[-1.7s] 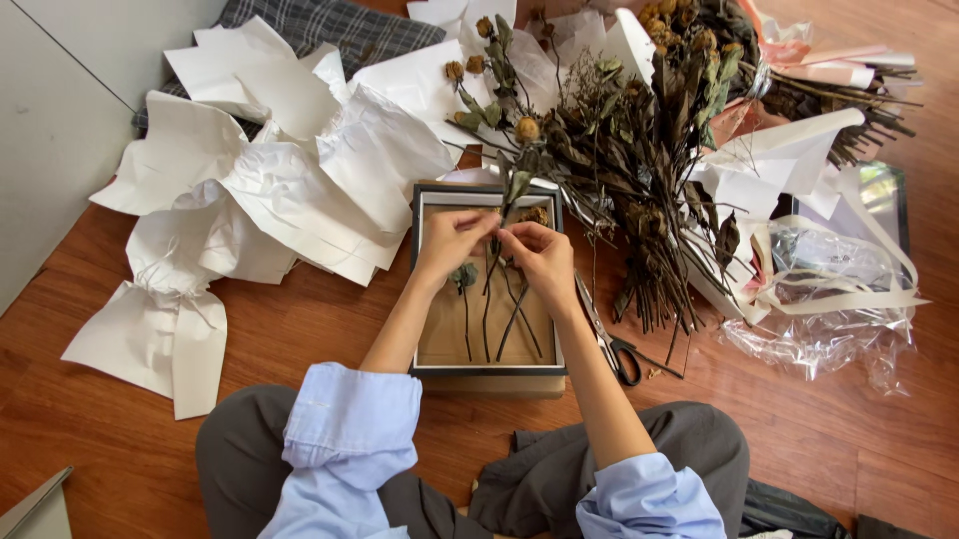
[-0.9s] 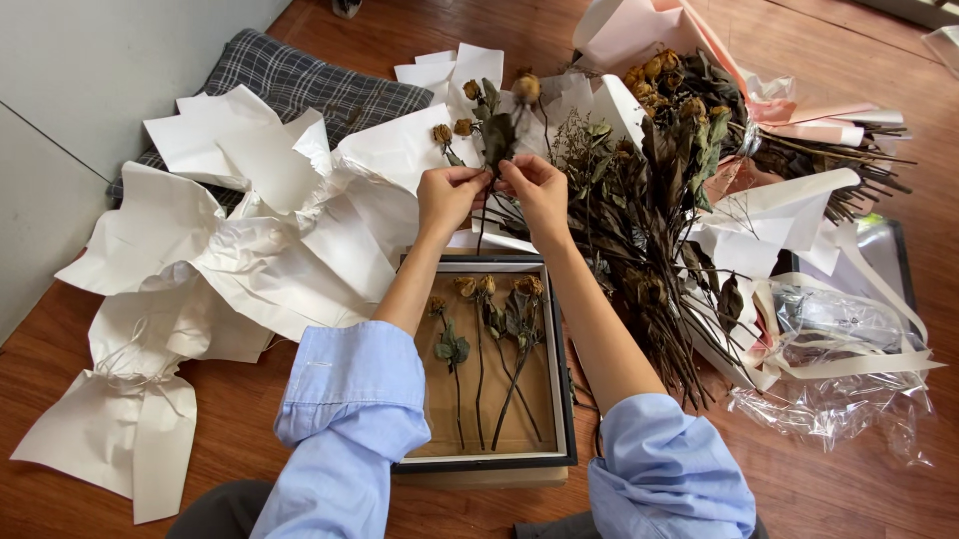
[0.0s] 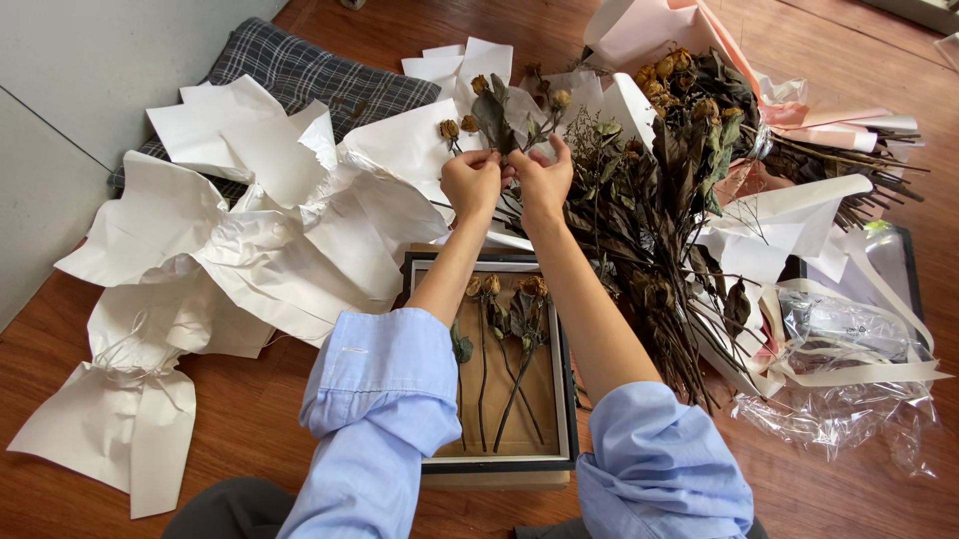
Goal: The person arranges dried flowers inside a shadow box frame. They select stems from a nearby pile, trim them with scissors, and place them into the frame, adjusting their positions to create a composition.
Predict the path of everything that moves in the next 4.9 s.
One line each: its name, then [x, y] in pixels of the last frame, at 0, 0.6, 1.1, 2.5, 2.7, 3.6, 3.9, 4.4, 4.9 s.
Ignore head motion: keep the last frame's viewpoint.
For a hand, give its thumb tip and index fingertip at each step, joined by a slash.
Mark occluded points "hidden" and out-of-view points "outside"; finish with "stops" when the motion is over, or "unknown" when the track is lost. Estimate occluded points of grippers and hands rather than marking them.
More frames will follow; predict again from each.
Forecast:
dried yellow rose with dark narrow leaves: [521, 154] [547, 141] [498, 350] [475, 362] [475, 395] stops
dried yellow rose with thin wavy stem: [508, 364] [508, 364] [508, 364] [508, 364] [509, 374] [524, 336] [498, 309] [482, 314] [469, 305]
dried rose with thick stem and pale green leaves: [523, 367] [523, 367] [523, 367] [523, 367] [523, 367] [523, 367] [502, 297] [483, 329] [530, 323]
small dried rose with round green leaves: [458, 356] [458, 356] [458, 356] [457, 367] [458, 371] [447, 453] stops
left hand: [498, 153]/[501, 155] [486, 184]/[476, 182] [452, 349]/[443, 352] [466, 372]/[459, 372] [472, 373]/[460, 375] [506, 339]/[505, 332] [498, 300]/[494, 295] [485, 317]/[485, 315] [470, 292]/[471, 288]
right hand: [515, 155]/[553, 135] [541, 154]/[567, 129] [502, 349]/[509, 320] [480, 352]/[483, 336] [509, 353]/[512, 343] [520, 339]/[518, 335] [512, 321]/[524, 316] [489, 355]/[493, 350] [526, 352]/[526, 346]

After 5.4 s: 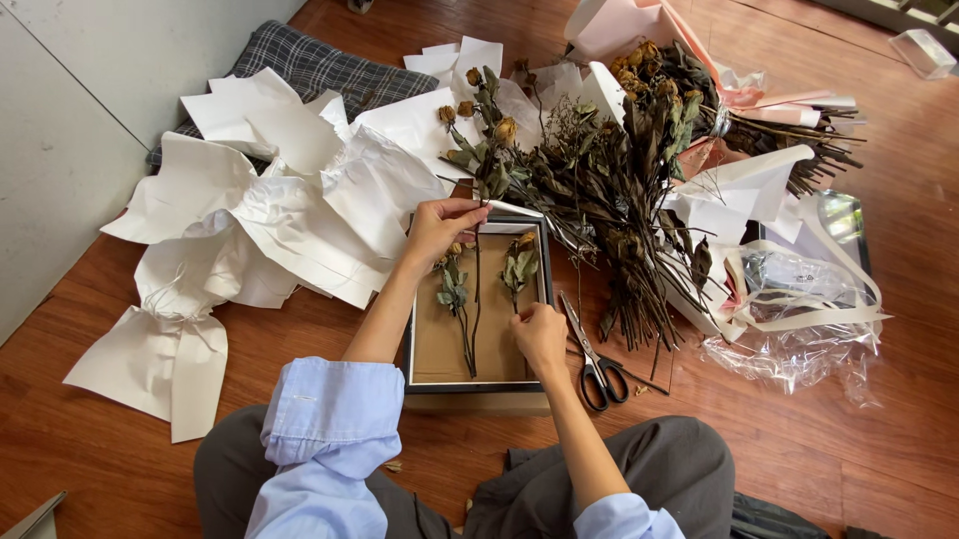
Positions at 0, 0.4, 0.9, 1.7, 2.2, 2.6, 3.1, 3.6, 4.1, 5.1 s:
black-handled scissors: [590, 361] [590, 361] [590, 361] [590, 361] [590, 361] [590, 361] [590, 361] [590, 361] [587, 324] [602, 189]
dried yellow rose with thin wavy stem: [479, 213] [499, 215] [504, 201] [495, 289] [494, 286] [493, 293] stops
dried rose with thick stem and pale green leaves: [515, 296] [519, 289] [519, 289] [519, 289] [525, 284] [530, 216] [541, 125] [553, 118] [548, 123] [561, 106]
left hand: [483, 211]/[486, 208] [499, 217]/[502, 213] [502, 190]/[508, 191] [500, 272]/[497, 272] [505, 278]/[492, 279] [522, 227]/[525, 224] [533, 139]/[534, 138] [546, 127]/[545, 130] [543, 126]/[542, 128] [557, 120]/[555, 118]
right hand: [511, 315]/[520, 318] [514, 204]/[513, 202] [519, 190]/[514, 188] [578, 229]/[579, 226] [523, 293]/[534, 299] [527, 239]/[533, 239] [546, 139]/[545, 135] [572, 141]/[583, 130] [578, 356]/[604, 340] [587, 216]/[612, 253]

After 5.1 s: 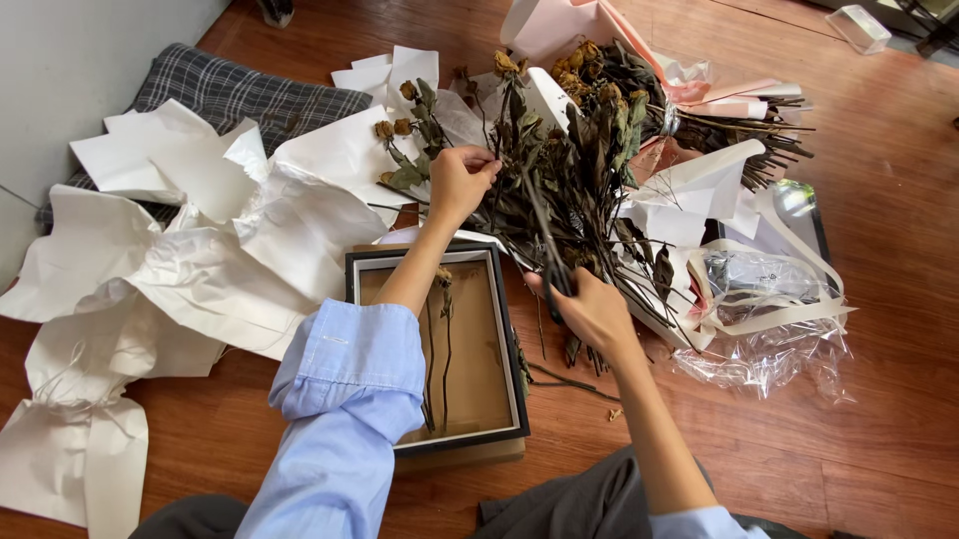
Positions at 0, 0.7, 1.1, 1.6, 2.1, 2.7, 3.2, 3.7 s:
black-handled scissors: [550, 255] [516, 226] [508, 210] [516, 220] [552, 238] [562, 291] [523, 248] [517, 238]
dried rose with thick stem and pale green leaves: [498, 154] [491, 144] [487, 143] [505, 157] [471, 145] [480, 176] [493, 184] [499, 181]
left hand: [497, 163]/[494, 160] [490, 149]/[490, 144] [485, 149]/[485, 142] [499, 151]/[500, 154] [472, 152]/[476, 149] [485, 186]/[477, 179] [497, 184]/[489, 176] [500, 180]/[494, 175]
right hand: [538, 277]/[572, 308] [504, 227]/[530, 265] [506, 222]/[521, 244] [504, 225]/[519, 243] [537, 247]/[561, 277] [542, 318]/[580, 335] [507, 245]/[522, 284] [513, 233]/[507, 279]

